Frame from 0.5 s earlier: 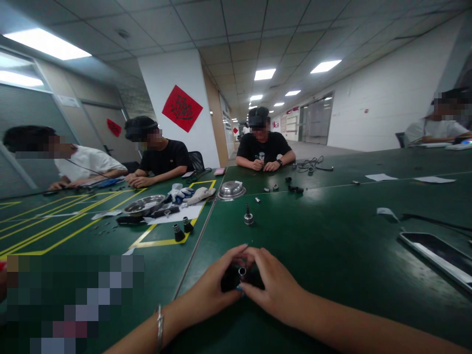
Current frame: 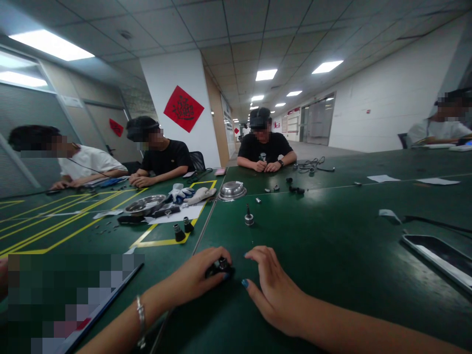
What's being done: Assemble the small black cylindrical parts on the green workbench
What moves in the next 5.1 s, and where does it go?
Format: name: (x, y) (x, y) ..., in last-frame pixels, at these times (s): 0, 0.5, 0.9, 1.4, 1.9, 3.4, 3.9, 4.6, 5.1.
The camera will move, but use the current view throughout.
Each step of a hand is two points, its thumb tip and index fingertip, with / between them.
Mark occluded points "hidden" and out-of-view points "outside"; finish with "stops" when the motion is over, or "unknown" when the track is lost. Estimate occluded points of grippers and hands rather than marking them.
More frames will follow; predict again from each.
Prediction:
black cylindrical part with metal tip: (221, 267) (175, 257) hidden hidden hidden (163, 242) stops
black cylindrical part with metal tip: (188, 225) (188, 225) (188, 225) (188, 225) (194, 233) hidden hidden (195, 241) (198, 248)
left hand: (222, 276)/(232, 268) (180, 253)/(181, 250) (180, 239)/(171, 219) (190, 232)/(189, 218) (192, 235)/(195, 229) (198, 242)/(205, 239) (199, 239)/(204, 233) (201, 244)/(203, 238) (205, 247)/(205, 244)
right hand: (252, 283)/(244, 260) (250, 289)/(239, 271) (251, 289)/(238, 268) (250, 289)/(238, 268) (252, 289)/(238, 267) (252, 291)/(239, 277) stops

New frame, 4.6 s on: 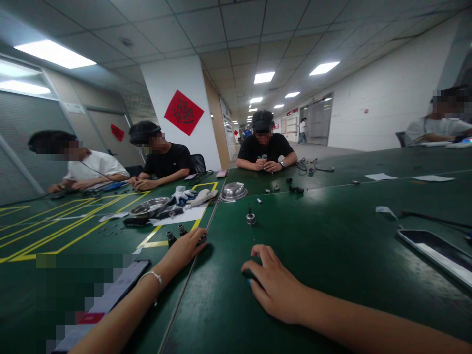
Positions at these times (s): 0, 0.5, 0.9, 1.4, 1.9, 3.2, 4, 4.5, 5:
black cylindrical part with metal tip: (201, 239) (204, 245) (211, 252) (239, 278) (232, 266) (238, 275) (236, 281) stops
left hand: (205, 243)/(207, 237) (209, 245)/(209, 243) (215, 252)/(215, 243) (239, 303)/(245, 244) (235, 274)/(239, 251) (243, 290)/(249, 271) (247, 299)/(253, 278) stops
right hand: (255, 285)/(243, 273) (255, 284)/(243, 274) (255, 285)/(242, 277) (256, 284)/(242, 260) (262, 281)/(247, 264) (252, 274)/(241, 272) (248, 283)/(232, 274) (247, 287)/(231, 276) (248, 292)/(234, 265)

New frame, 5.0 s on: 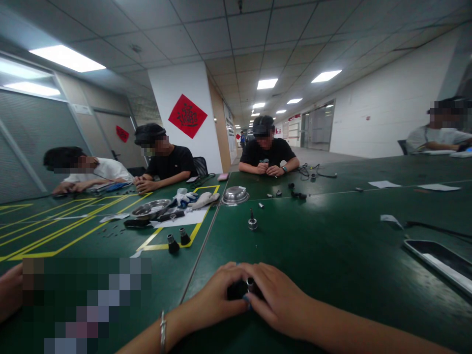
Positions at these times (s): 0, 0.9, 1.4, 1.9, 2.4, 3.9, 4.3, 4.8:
black cylindrical part with metal tip: (240, 288) (206, 245) stops
left hand: (249, 308)/(256, 289) (207, 247)/(204, 244) (208, 249)/(202, 231) outside outside (116, 332)/(102, 292) (99, 333)/(77, 302) (99, 334)/(80, 305)
right hand: (250, 300)/(237, 272) (255, 290)/(242, 267) (256, 291)/(245, 268) (257, 295)/(245, 270) stops

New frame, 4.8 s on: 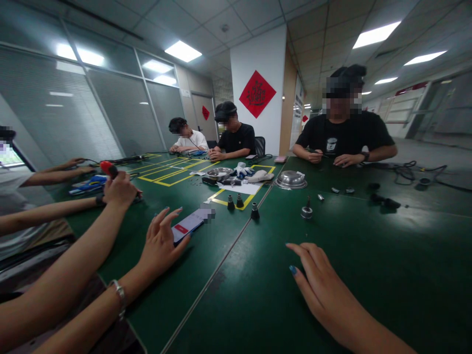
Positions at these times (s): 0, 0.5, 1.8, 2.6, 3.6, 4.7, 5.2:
black cylindrical part with metal tip: (254, 212) (254, 212) (254, 212) (254, 212) (253, 209) (256, 212) (276, 232)
right hand: (294, 269)/(285, 248) (294, 269)/(285, 251) (294, 269)/(284, 252) (293, 271)/(283, 254) (294, 269)/(282, 262) (289, 267)/(278, 254) (293, 268)/(285, 231)

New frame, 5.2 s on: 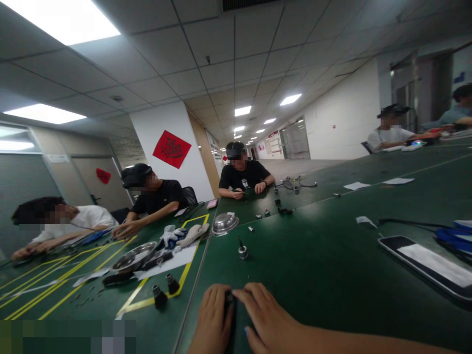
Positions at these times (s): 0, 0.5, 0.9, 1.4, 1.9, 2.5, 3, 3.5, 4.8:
black cylindrical part with metal tip: (229, 300) (238, 309) (241, 313) (241, 322) (243, 329) (244, 327) (244, 324) (245, 323) (254, 328)
left hand: (229, 307)/(234, 293) (243, 319)/(241, 290) (250, 328)/(243, 286) (261, 336)/(257, 293) (261, 338)/(263, 324) (259, 338)/(264, 320) (261, 338)/(266, 313) (260, 337)/(264, 315) (259, 347)/(268, 316)
right hand: (254, 337)/(234, 296) (266, 330)/(239, 301) (258, 307)/(244, 302) (256, 318)/(249, 318) (254, 320)/(248, 326) (255, 322)/(248, 322) (260, 326)/(248, 318) (257, 320)/(249, 315) (263, 301)/(256, 286)

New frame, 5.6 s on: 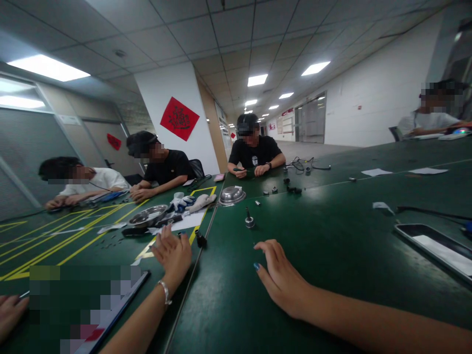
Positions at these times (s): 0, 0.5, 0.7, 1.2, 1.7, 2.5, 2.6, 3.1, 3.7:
black cylindrical part with metal tip: hidden hidden hidden (208, 251) (227, 258) (230, 259) (229, 259) (230, 261) (230, 264)
left hand: (182, 236)/(170, 225) (174, 244)/(168, 235) (172, 243)/(169, 239) (216, 244)/(217, 236) (230, 262)/(239, 247) (235, 267)/(237, 246) (235, 267)/(237, 248) (235, 267)/(238, 251) (239, 274)/(243, 248)
right hand: (261, 268)/(254, 252) (261, 268)/(253, 252) (260, 268)/(253, 252) (261, 272)/(252, 256) (258, 273)/(250, 246) (258, 269)/(250, 239) (257, 267)/(250, 238) (259, 269)/(252, 241) (256, 274)/(247, 252)

